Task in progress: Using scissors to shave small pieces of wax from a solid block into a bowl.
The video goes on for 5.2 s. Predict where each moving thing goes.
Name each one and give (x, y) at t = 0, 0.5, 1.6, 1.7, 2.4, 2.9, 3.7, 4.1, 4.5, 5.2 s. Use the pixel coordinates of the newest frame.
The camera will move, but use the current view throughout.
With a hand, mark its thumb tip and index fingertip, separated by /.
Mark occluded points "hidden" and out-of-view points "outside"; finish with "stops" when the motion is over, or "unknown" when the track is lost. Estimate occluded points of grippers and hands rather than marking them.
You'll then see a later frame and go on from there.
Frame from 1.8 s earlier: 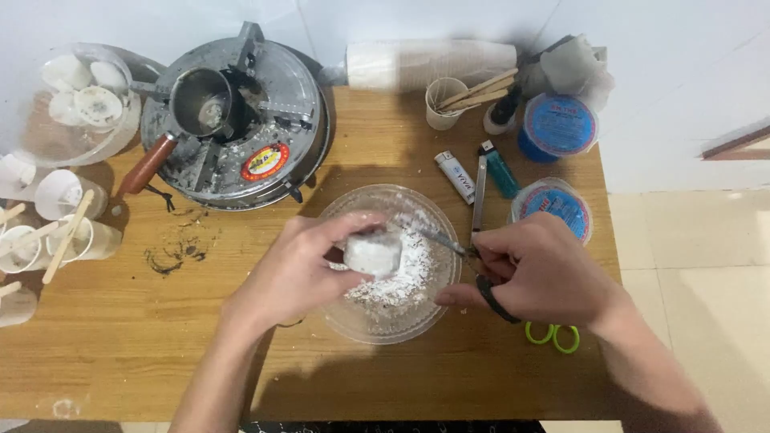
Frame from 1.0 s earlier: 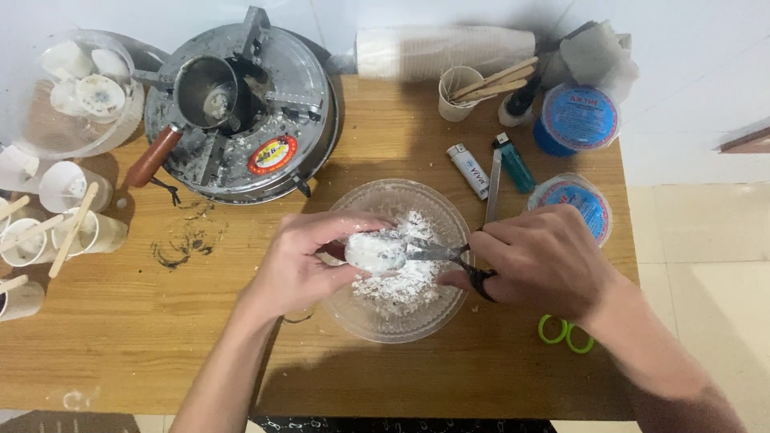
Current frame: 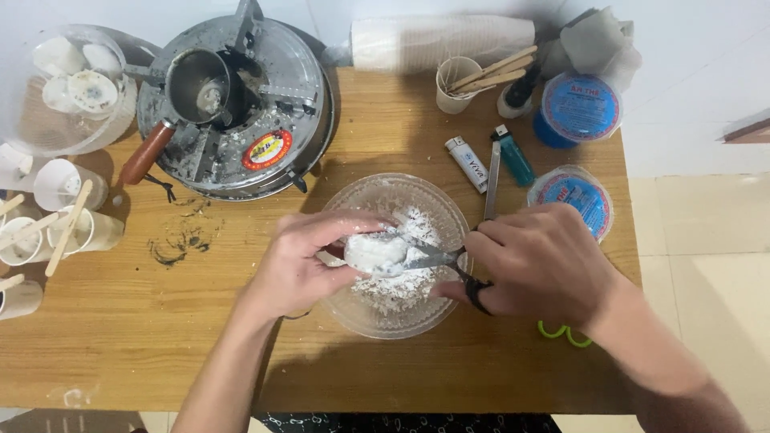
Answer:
white wax block: (375, 254) (375, 253) (374, 258) (376, 255) (384, 249) (382, 240) (398, 248) (405, 255) (390, 257) (386, 264)
black-handled scissors: (450, 257) (446, 259) (455, 257) (455, 254) (451, 255) (459, 248) (459, 280) (469, 282) (469, 286) (466, 296)
left hand: (371, 265)/(378, 225) (375, 270)/(381, 226) (376, 268)/(386, 232) (378, 274)/(384, 227) (386, 267)/(387, 226) (388, 251)/(383, 215) (400, 266)/(391, 216) (416, 268)/(391, 261) (414, 264)/(387, 265) (406, 276)/(378, 276)
right hand: (432, 286)/(505, 268) (426, 297)/(498, 272) (444, 278)/(507, 266) (442, 276)/(510, 268) (431, 294)/(501, 267) (441, 290)/(519, 271) (421, 334)/(505, 315) (434, 333)/(519, 323) (444, 327)/(526, 319) (439, 335)/(519, 327)

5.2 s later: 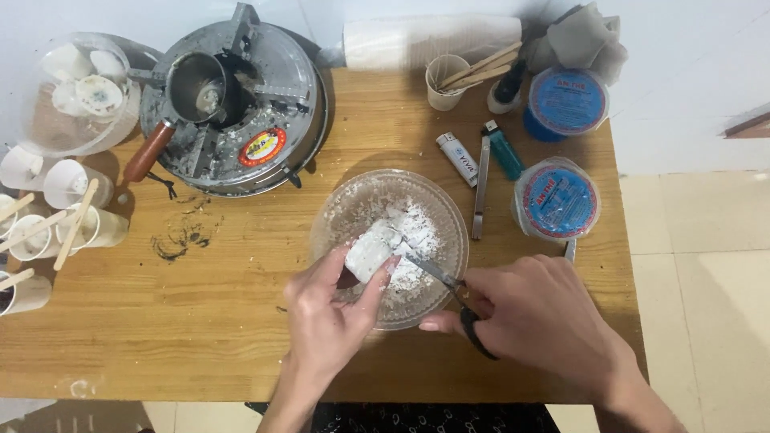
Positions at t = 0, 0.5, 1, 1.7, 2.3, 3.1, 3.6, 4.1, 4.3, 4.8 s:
black-handled scissors: (452, 284) (447, 285) (446, 287) (445, 282) (438, 281) (444, 284) (436, 280) (442, 271) (443, 279) (445, 289)
left hand: (391, 263)/(364, 263) (388, 271)/(368, 258) (390, 274)/(367, 247) (388, 271)/(369, 258) (383, 268)/(365, 233) (390, 270)/(368, 242) (379, 262)/(358, 230) (393, 264)/(373, 229) (386, 265)/(366, 229) (381, 272)/(361, 231)
right hand: (426, 322)/(504, 313) (422, 322)/(475, 296) (414, 336)/(466, 289) (412, 325)/(476, 298) (405, 337)/(478, 298) (417, 320)/(476, 301) (406, 335)/(484, 307) (418, 309)/(490, 299) (413, 333)/(495, 310) (418, 330)/(490, 314)

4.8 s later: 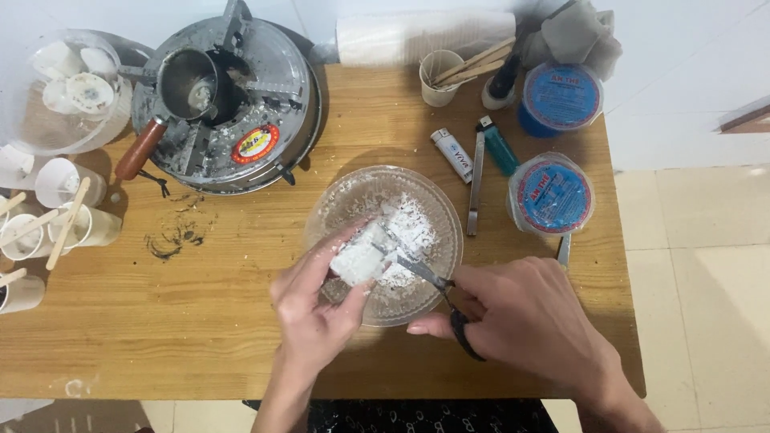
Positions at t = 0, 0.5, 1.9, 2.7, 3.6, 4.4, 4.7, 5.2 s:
white wax block: (361, 256) (369, 253) (365, 258) (379, 258) (380, 252) (380, 254) (377, 253) (386, 248)
black-handled scissors: (440, 284) (434, 278) (437, 286) (447, 280) (445, 295) (458, 286) (462, 271) (426, 314)
left hand: (376, 267)/(355, 227) (381, 270)/(357, 229) (376, 272)/(358, 232) (379, 273)/(370, 229) (347, 238)/(356, 229) (343, 249)/(346, 246) (345, 254)/(340, 227) (363, 275)/(368, 232)
right hand: (413, 325)/(485, 308) (395, 333)/(460, 287) (403, 343)/(484, 315) (417, 328)/(496, 313) (430, 338)/(496, 311) (435, 333)/(515, 311) (438, 313)/(518, 298) (406, 345)/(474, 336)

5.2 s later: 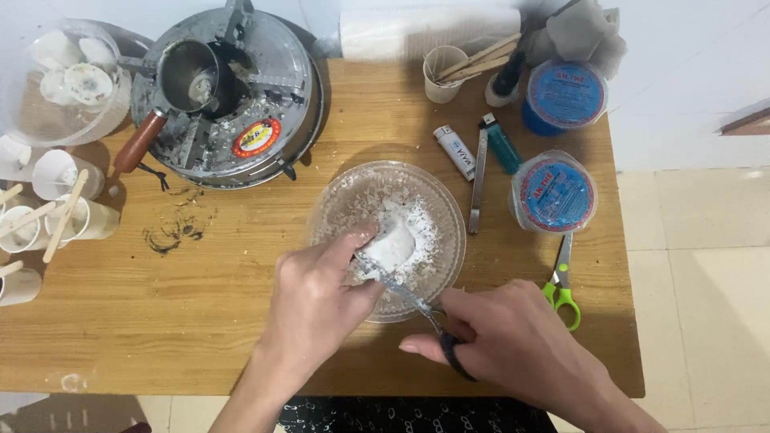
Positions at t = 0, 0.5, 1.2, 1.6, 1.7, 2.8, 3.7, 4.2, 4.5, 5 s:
white wax block: (389, 244) (369, 245) (378, 257) (377, 261) (377, 258) (361, 249) (351, 251) (344, 250) (358, 252) (349, 249)
black-handled scissors: (428, 312) (463, 289) (452, 292) (442, 290) (446, 290) (431, 293) (433, 298) (432, 294) (434, 298) (438, 298)
left hand: (365, 272)/(371, 228) (379, 255)/(358, 226) (379, 262)/(368, 233) (380, 272)/(368, 239) (382, 268)/(369, 236) (368, 258)/(347, 231) (371, 265)/(339, 230) (359, 261)/(330, 233) (370, 262)/(349, 233) (360, 265)/(337, 230)
right hand: (408, 343)/(477, 333) (433, 322)/(507, 313) (413, 361)/(505, 321) (407, 333)/(488, 323) (412, 329)/(492, 317) (392, 360)/(478, 327) (401, 361)/(491, 333) (401, 357)/(491, 325) (397, 360)/(494, 330) (412, 358)/(502, 325)

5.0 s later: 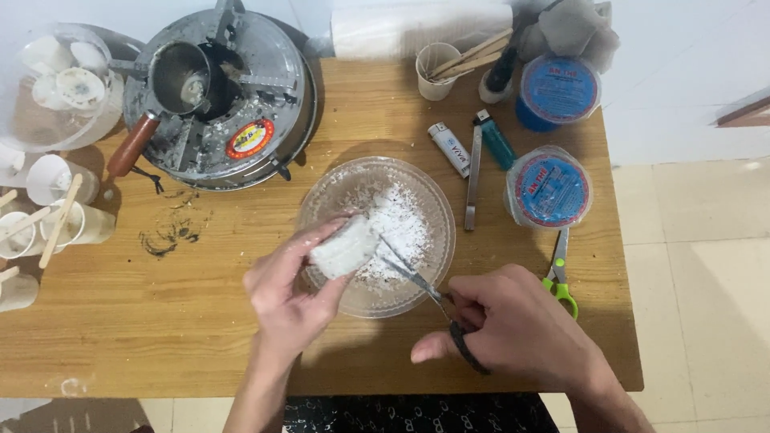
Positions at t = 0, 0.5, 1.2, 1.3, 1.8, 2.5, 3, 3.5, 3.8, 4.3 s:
white wax block: (344, 248) (346, 253) (341, 251) (339, 250) (363, 259) (352, 257) (351, 259) (356, 261) (346, 262) (345, 253)
black-handled scissors: (434, 295) (442, 298) (445, 298) (445, 300) (423, 296) (416, 301) (425, 308) (417, 302) (421, 306) (464, 266)
left hand: (355, 263)/(332, 229) (361, 264)/(340, 231) (354, 264)/(338, 230) (352, 259)/(334, 229) (377, 276)/(348, 240) (365, 270)/(340, 237) (367, 271)/(344, 237) (366, 270)/(343, 239) (362, 272)/(339, 238) (357, 266)/(343, 229)
right hand: (410, 355)/(498, 320) (417, 347)/(500, 324) (419, 344)/(498, 318) (415, 345)/(498, 316) (382, 357)/(460, 336) (378, 368)/(460, 334) (389, 356)/(477, 336) (377, 367)/(456, 339) (386, 352)/(473, 339) (436, 317)/(523, 302)

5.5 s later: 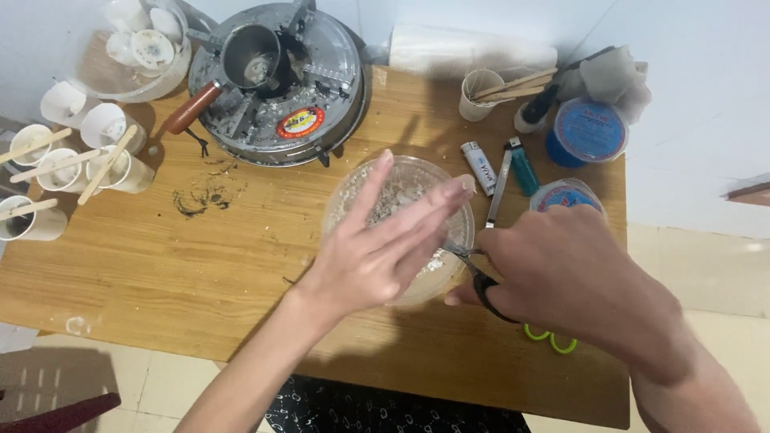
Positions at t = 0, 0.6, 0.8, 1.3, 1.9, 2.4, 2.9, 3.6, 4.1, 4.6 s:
black-handled scissors: (466, 254) (471, 254) (475, 257) (510, 257) (502, 261) (462, 247) (473, 239) (489, 238) (473, 256) (476, 251)
left hand: (446, 222)/(463, 209) (430, 214)/(449, 205) (427, 217)/(440, 201) (425, 196)/(446, 195) (368, 176)/(362, 118) (382, 186)/(421, 228) (382, 190)/(391, 132) (410, 276)/(424, 185) (423, 276)/(430, 190) (264, 208)/(369, 170)
right hand: (457, 292)/(523, 272) (466, 294)/(533, 276) (467, 302)/(535, 272) (502, 309)/(577, 280) (499, 303)/(564, 283) (473, 269)/(507, 248) (486, 266)/(525, 243) (506, 266)/(547, 255) (455, 287)/(517, 267) (458, 287)/(529, 274)

